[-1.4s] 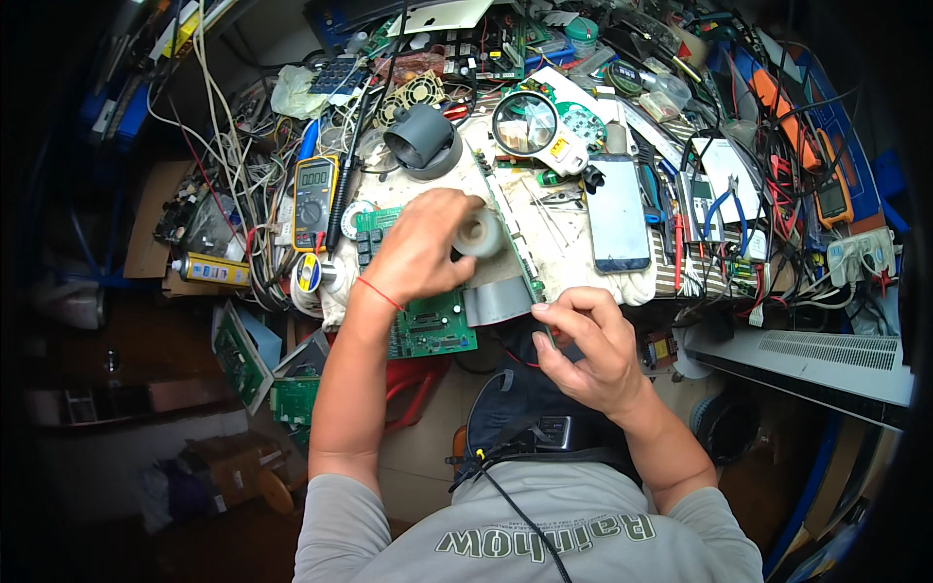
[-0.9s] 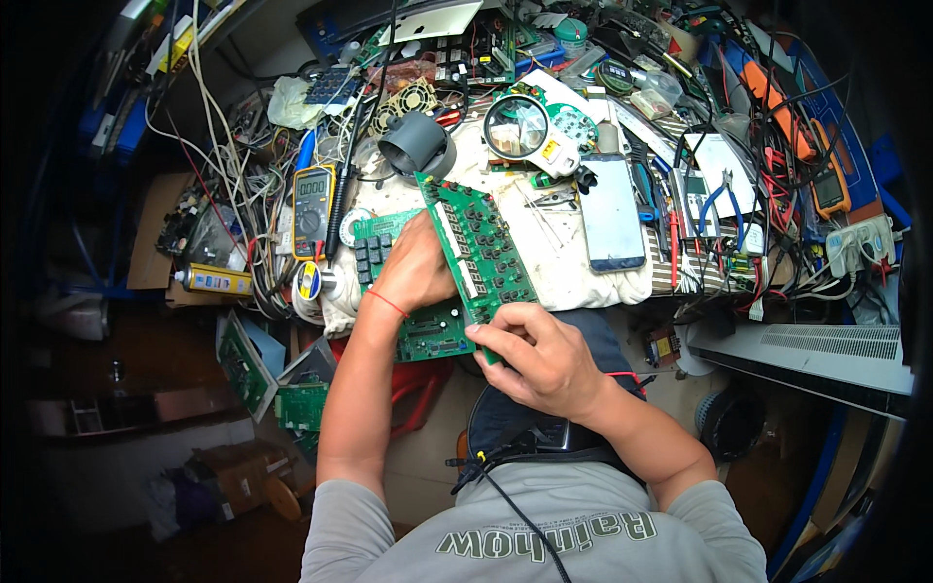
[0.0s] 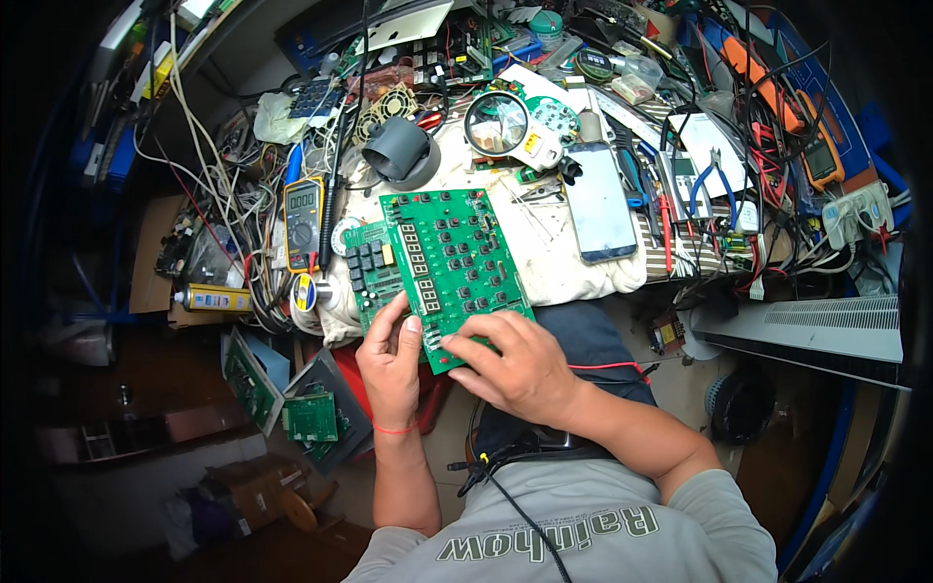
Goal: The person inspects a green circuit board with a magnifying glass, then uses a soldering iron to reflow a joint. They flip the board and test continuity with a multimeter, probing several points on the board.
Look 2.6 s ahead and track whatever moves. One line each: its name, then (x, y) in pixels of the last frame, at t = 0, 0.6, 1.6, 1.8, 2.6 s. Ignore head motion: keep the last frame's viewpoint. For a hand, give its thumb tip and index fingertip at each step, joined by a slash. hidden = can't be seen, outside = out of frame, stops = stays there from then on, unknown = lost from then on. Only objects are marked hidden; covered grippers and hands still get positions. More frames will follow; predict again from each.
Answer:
left hand: (412, 318)/(406, 288) (402, 310)/(397, 284) (353, 357)/(354, 331) (328, 408)/(346, 390) (463, 414)/(477, 422)
right hand: (462, 372)/(451, 339) (537, 335)/(526, 290) (551, 354)/(557, 310) (572, 367)/(579, 332) (564, 349)/(571, 328)

